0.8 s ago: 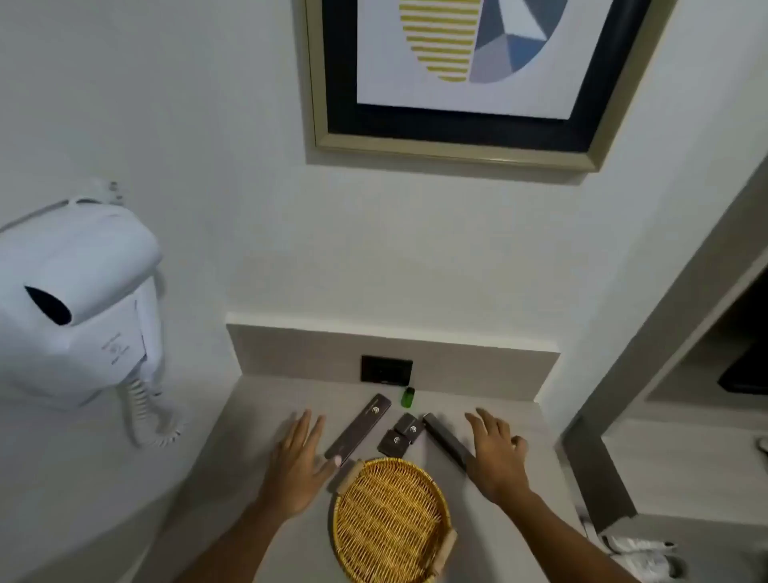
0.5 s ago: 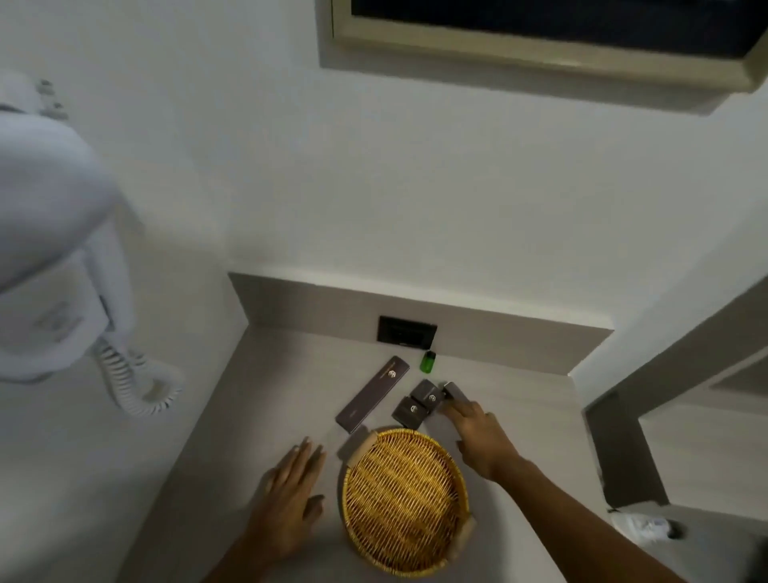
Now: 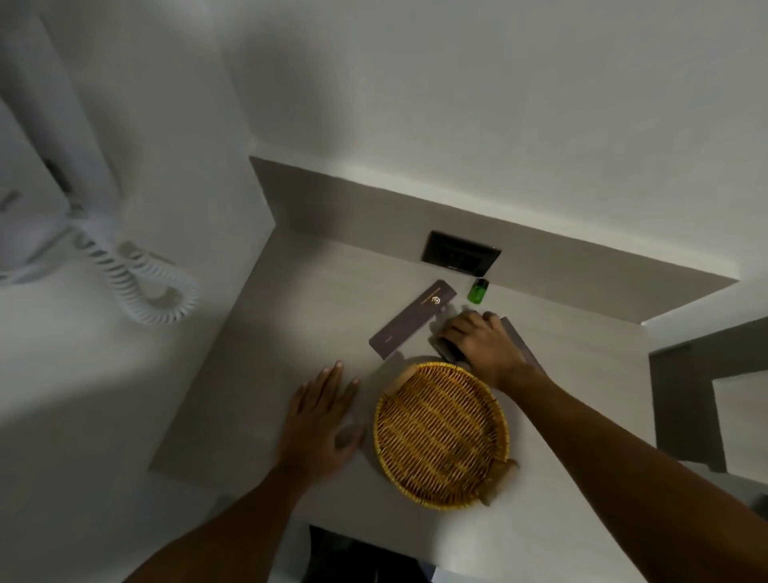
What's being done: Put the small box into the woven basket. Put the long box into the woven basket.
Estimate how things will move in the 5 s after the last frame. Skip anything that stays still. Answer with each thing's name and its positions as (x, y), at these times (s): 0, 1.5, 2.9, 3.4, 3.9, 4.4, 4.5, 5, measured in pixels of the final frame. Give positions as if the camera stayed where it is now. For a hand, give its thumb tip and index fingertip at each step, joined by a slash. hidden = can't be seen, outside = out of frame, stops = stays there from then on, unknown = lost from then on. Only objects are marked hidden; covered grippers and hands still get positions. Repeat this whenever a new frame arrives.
small dark square box: (448, 346) (405, 468) stops
small dark square box: hidden (471, 320) (430, 444) stops
long dark brown box: (520, 343) hidden (528, 358) (493, 443) (462, 460) stops
long flat mauve-brown box: (412, 319) (412, 319) (412, 319) (412, 319) (412, 319) (399, 318) (403, 306) (428, 392)
right hand: (443, 356)/(437, 327) (469, 336)/(476, 303) (550, 407)/(561, 383) (550, 434)/(522, 414) (491, 405)/(481, 374) (448, 305)/(423, 279) (461, 297)/(435, 273) (483, 367)/(449, 348)

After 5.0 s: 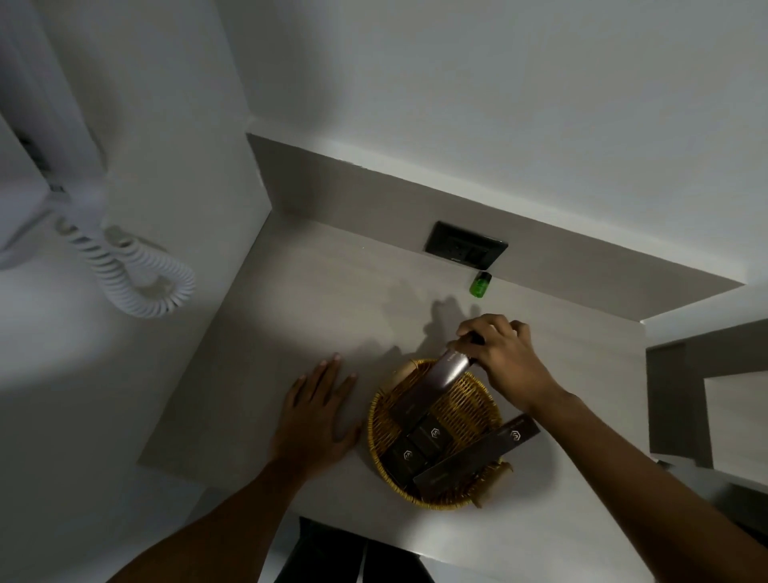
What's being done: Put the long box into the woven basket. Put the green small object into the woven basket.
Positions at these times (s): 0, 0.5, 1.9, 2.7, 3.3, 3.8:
long flat mauve-brown box: (430, 387) (427, 382) (427, 382) (425, 379) (416, 398) (416, 398)
small green bottle: (480, 284) (480, 284) (464, 413) stops
left hand: (360, 420)/(351, 374) (359, 424)/(350, 374) (359, 427)/(351, 375) (361, 425)/(350, 376) (361, 425)/(351, 374) (384, 393)/(377, 378)
right hand: (487, 363)/(453, 344) (482, 325)/(474, 294) (450, 405)/(467, 391) (467, 341)/(461, 340) (472, 340)/(482, 327) (495, 492)/(496, 495)

